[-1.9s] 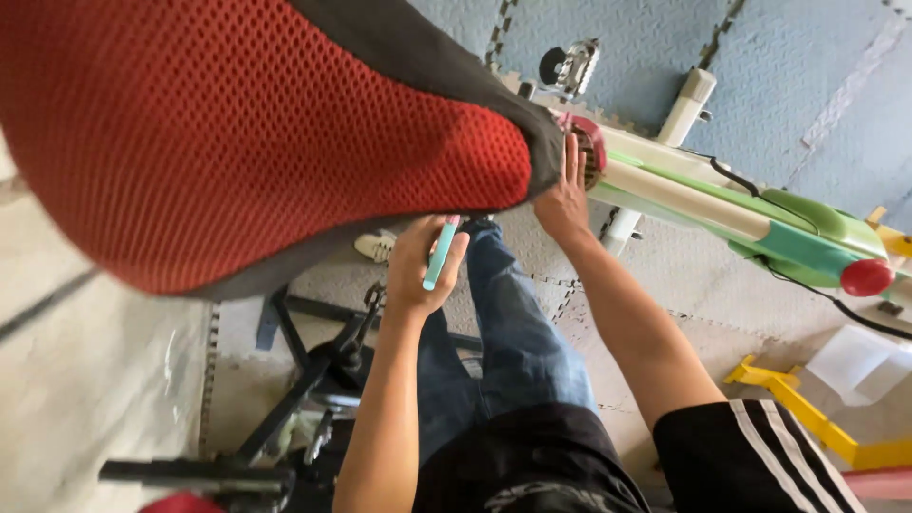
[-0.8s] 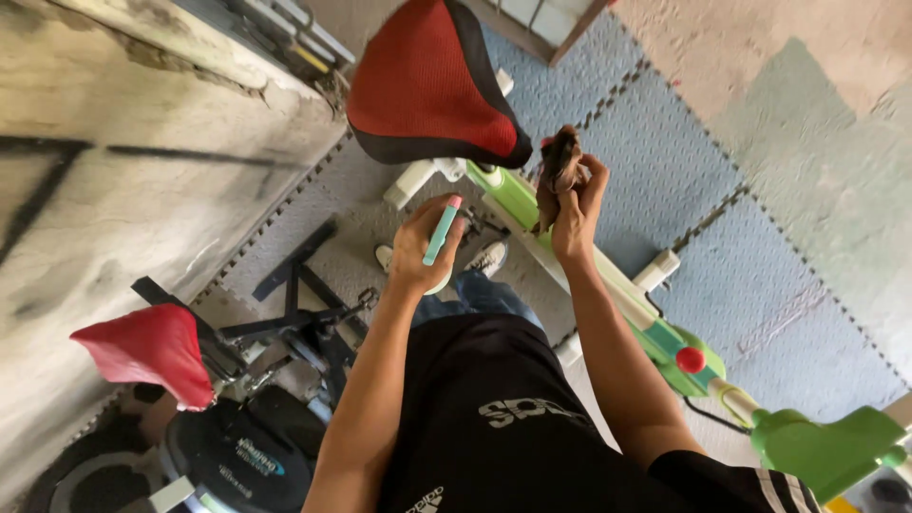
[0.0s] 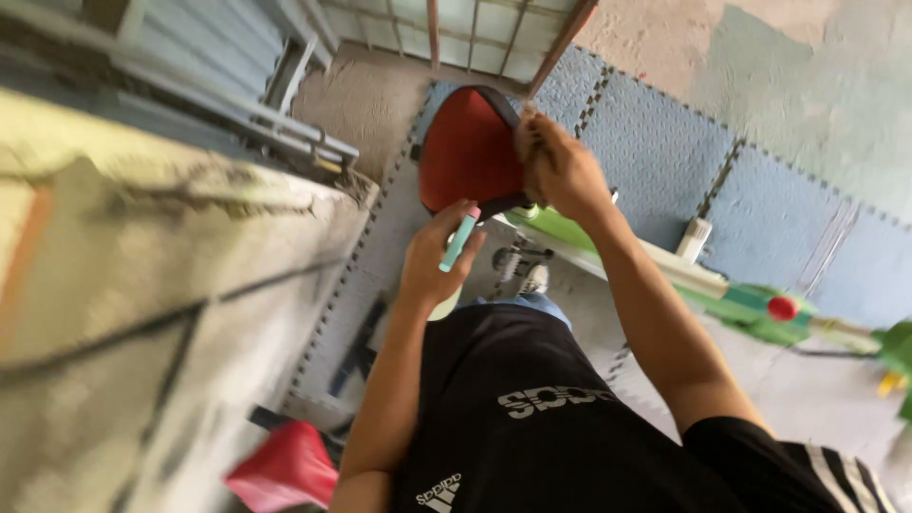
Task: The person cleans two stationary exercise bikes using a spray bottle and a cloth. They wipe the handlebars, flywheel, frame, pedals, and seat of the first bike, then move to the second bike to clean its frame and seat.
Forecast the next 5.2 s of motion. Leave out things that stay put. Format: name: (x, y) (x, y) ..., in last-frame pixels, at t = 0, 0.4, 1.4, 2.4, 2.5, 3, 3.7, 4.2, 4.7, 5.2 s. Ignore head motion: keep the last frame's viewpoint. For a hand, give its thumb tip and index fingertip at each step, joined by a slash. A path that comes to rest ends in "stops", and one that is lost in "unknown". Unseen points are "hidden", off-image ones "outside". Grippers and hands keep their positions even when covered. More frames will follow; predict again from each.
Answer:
spray bottle with teal and pink nozzle: (452, 265) (434, 221) (449, 211) (363, 246) (362, 241) (405, 231) (421, 230) (427, 230) (391, 230) (314, 214)
checked pink and brown cloth: (530, 150) (505, 128) (508, 132) (430, 145) (434, 184) (497, 179) (486, 181) (489, 104) (446, 115) (375, 163)
left hand: (479, 232)/(471, 208) (473, 191)/(465, 145) (471, 176)/(466, 157) (371, 214)/(373, 200) (377, 209)/(379, 194) (439, 213)/(444, 191) (446, 203)/(444, 189) (445, 198)/(437, 182) (403, 189)/(402, 186) (326, 177)/(330, 175)
right hand: (548, 151)/(538, 118) (492, 133)/(515, 105) (508, 156)/(516, 108) (398, 196)/(392, 155) (407, 232)/(400, 201) (485, 230)/(481, 186) (479, 212)/(477, 180) (493, 122)/(496, 91) (426, 147)/(411, 125) (348, 173)/(346, 147)

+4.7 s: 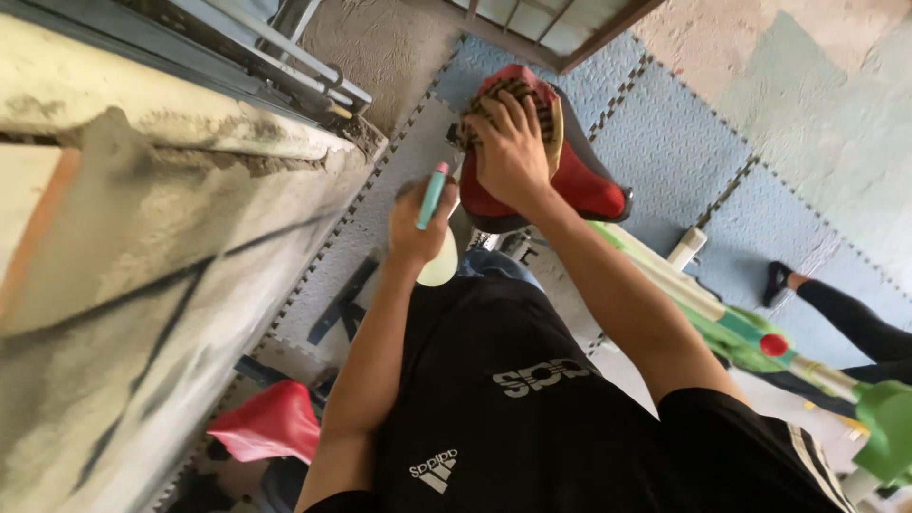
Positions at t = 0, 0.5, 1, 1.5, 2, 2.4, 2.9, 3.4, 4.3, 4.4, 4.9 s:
spray bottle with teal and pink nozzle: (435, 228) (356, 200) (354, 188) (342, 187) (357, 179) (446, 202) (635, 304) (663, 327) (680, 317) (686, 315) (689, 313)
checked pink and brown cloth: (513, 114) (420, 146) (445, 159) (456, 106) (401, 100) (528, 163) (713, 296) (747, 317) (664, 277) (686, 294) (641, 260)
left hand: (455, 189)/(451, 182) (376, 163)/(376, 157) (382, 164)/(377, 168) (369, 164)/(366, 166) (387, 154)/(388, 153) (482, 180)/(482, 175) (675, 304)/(656, 300) (698, 327)/(676, 323) (706, 310)/(693, 303) (712, 309)/(697, 302) (711, 309)/(699, 299)
right hand: (483, 143)/(472, 117) (389, 152)/(391, 123) (463, 160)/(464, 155) (437, 152)/(434, 106) (418, 128)/(415, 100) (543, 187)/(556, 158) (725, 310)/(727, 309) (729, 332)/(748, 318) (662, 291)/(669, 265) (686, 304)/(704, 294) (628, 270)/(640, 249)

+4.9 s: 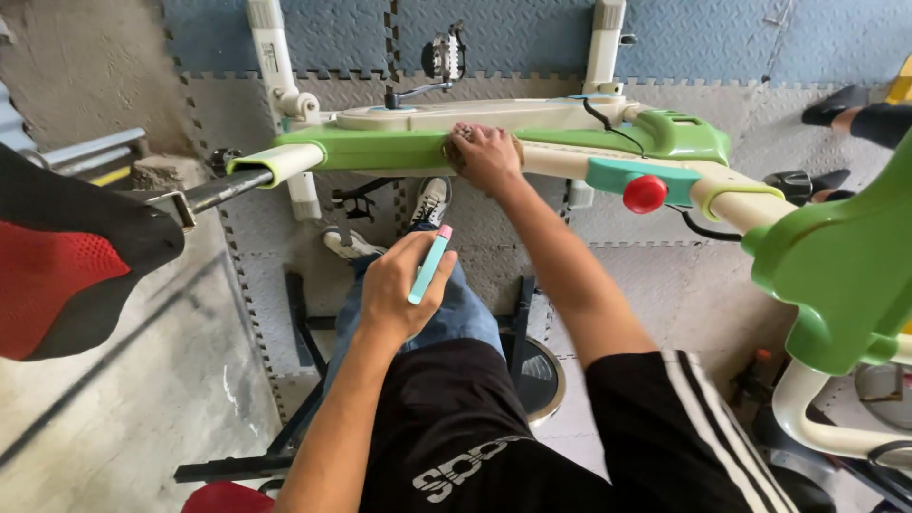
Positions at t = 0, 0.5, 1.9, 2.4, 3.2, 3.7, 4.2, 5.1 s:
spray bottle with teal and pink nozzle: (425, 276) (418, 262) (445, 236) (473, 225) (463, 227) (436, 231) (423, 230) (421, 226)
checked pink and brown cloth: (465, 145) (498, 149) (575, 210) (514, 175) (567, 182) (481, 180) (511, 186) (474, 177)
left hand: (452, 250)/(445, 234) (444, 236)/(440, 221) (479, 220)/(474, 210) (504, 205)/(498, 195) (491, 207)/(487, 194) (459, 209)/(456, 200) (445, 208)/(443, 202) (442, 202)/(439, 195)
right hand: (456, 170)/(456, 132) (475, 139)/(502, 146) (573, 215)/(581, 211) (495, 181)/(499, 175) (619, 174)/(608, 153) (496, 180)/(500, 169) (486, 172)/(517, 163) (450, 200)/(471, 175)

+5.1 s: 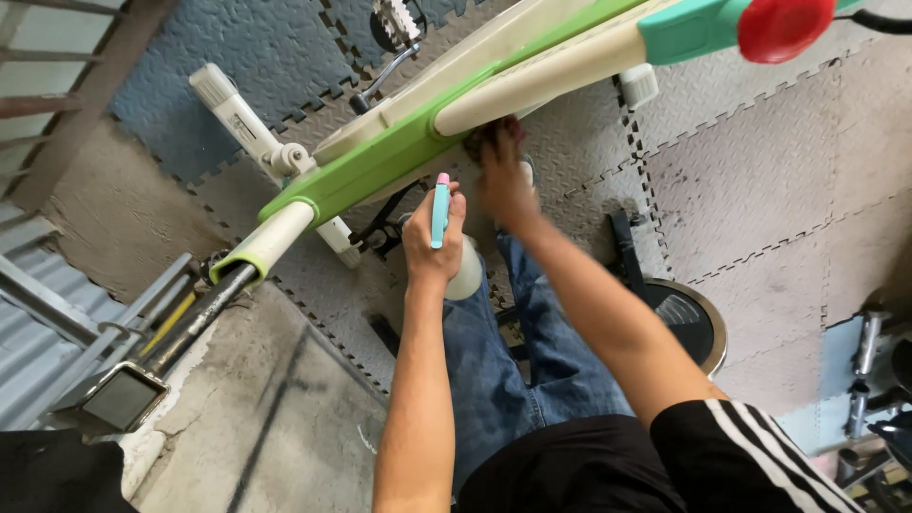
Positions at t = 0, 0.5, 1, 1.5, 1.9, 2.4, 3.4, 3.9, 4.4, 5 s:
spray bottle with teal and pink nozzle: (449, 237) (420, 263) (393, 294) (470, 269) (457, 258) (459, 276) (483, 283) (510, 258) (516, 257) (529, 237)
checked pink and brown cloth: (493, 138) (484, 144) (429, 177) (420, 178) (418, 175) (391, 168) (394, 156) (458, 119) (463, 128) (415, 144)
left hand: (459, 196)/(454, 187) (423, 225)/(422, 217) (384, 262)/(389, 256) (441, 239)/(445, 235) (419, 231)/(430, 223) (421, 261)/(425, 253) (459, 273)/(462, 262) (492, 251)/(490, 242) (497, 251)/(495, 243) (513, 228)/(508, 225)
right hand: (478, 179)/(488, 137) (474, 181)/(476, 144) (442, 195)/(419, 184) (446, 181)/(413, 175) (447, 199)/(417, 193) (413, 192)/(381, 193) (433, 177)/(414, 175) (488, 131)/(464, 129) (499, 131)/(467, 137) (431, 149)/(412, 157)

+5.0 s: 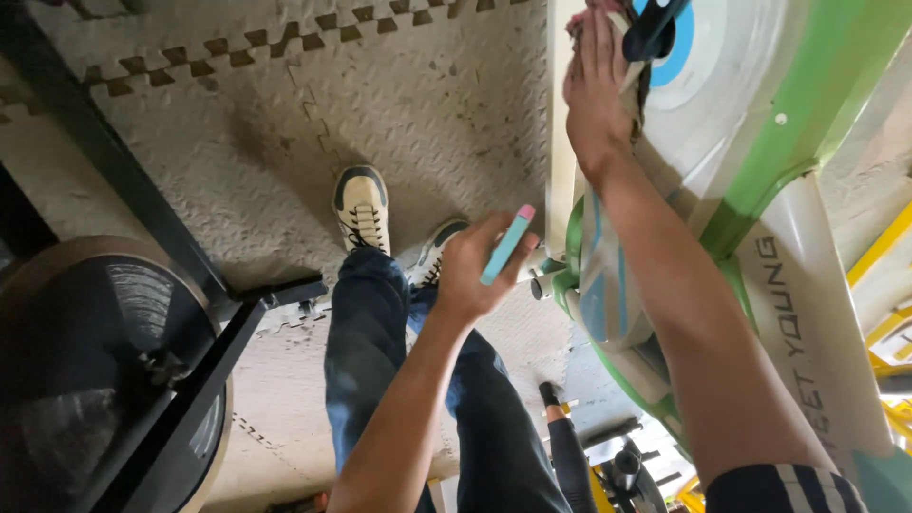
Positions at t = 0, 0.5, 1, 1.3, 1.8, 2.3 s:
spray bottle with teal and pink nozzle: (499, 259) (531, 254) (558, 278) (595, 305) (730, 444) outside
checked pink and brown cloth: (613, 50) (612, 116) (633, 184) (711, 75) (669, 242) outside
left hand: (533, 237)/(520, 220) (577, 234)/(558, 210) (613, 260)/(597, 234) (651, 287)/(639, 251) (806, 400)/(786, 345) outside
right hand: (583, 72)/(590, 32) (574, 154)/(584, 110) (609, 219)/(612, 175) (679, 145)/(675, 101) (632, 293)/(662, 234) outside

